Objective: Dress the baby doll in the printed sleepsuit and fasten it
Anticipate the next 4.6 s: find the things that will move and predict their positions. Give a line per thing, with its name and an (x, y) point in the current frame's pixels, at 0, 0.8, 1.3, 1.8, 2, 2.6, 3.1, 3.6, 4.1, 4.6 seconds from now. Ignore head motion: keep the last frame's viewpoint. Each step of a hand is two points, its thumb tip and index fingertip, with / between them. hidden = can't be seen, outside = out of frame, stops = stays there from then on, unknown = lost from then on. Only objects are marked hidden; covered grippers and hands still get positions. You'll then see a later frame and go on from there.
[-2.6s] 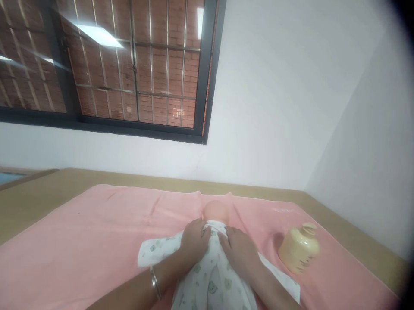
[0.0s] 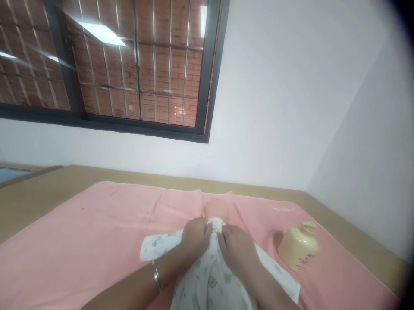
baby doll in printed sleepsuit: (213, 260) (214, 261) (215, 262) (214, 262) (214, 262) (215, 263) (217, 263) (216, 267) stops
right hand: (221, 231)/(223, 238) (225, 224)/(225, 236) (226, 222)/(226, 237) (223, 224)/(225, 236) (224, 224)/(225, 235) (224, 226)/(226, 236) (226, 223)/(227, 239) (225, 225)/(227, 237) (228, 222)/(229, 240) (223, 227)/(226, 236)

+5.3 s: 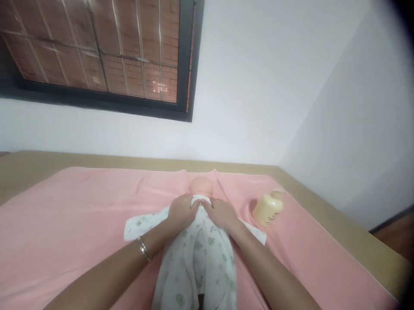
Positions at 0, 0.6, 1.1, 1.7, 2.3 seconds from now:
right hand: (203, 199)/(208, 207) (203, 199)/(208, 207) (204, 199)/(208, 207) (208, 201)/(213, 202) (190, 224)/(195, 197)

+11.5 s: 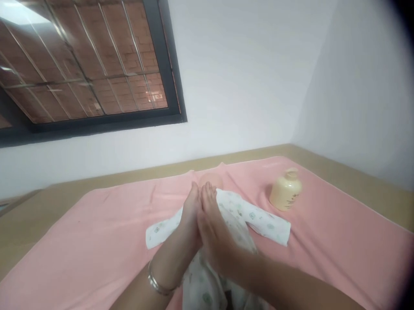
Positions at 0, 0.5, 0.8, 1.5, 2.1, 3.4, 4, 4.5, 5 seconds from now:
baby doll in printed sleepsuit: (223, 232) (223, 232) (223, 232) (211, 235) (212, 238) (211, 237) (212, 237) (216, 234) (216, 234)
left hand: (197, 183)/(214, 184) (194, 189)/(215, 185) (190, 187)/(205, 176) (196, 199)/(202, 202) (197, 201)/(203, 204) (196, 199)/(202, 200) (197, 201)/(201, 194) (208, 189)/(206, 200) (207, 193)/(207, 200)

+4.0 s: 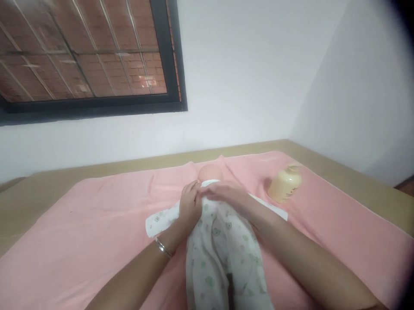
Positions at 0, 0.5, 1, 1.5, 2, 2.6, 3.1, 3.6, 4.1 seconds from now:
left hand: (199, 192)/(203, 185) (210, 180)/(207, 191) (208, 185)/(207, 191) stops
right hand: (210, 193)/(203, 191) (215, 183)/(221, 192) (215, 184)/(222, 194) (219, 185)/(223, 193) (217, 183)/(223, 194) (216, 188)/(222, 194) (215, 187)/(221, 197) (215, 187)/(221, 194) (215, 187)/(222, 192)

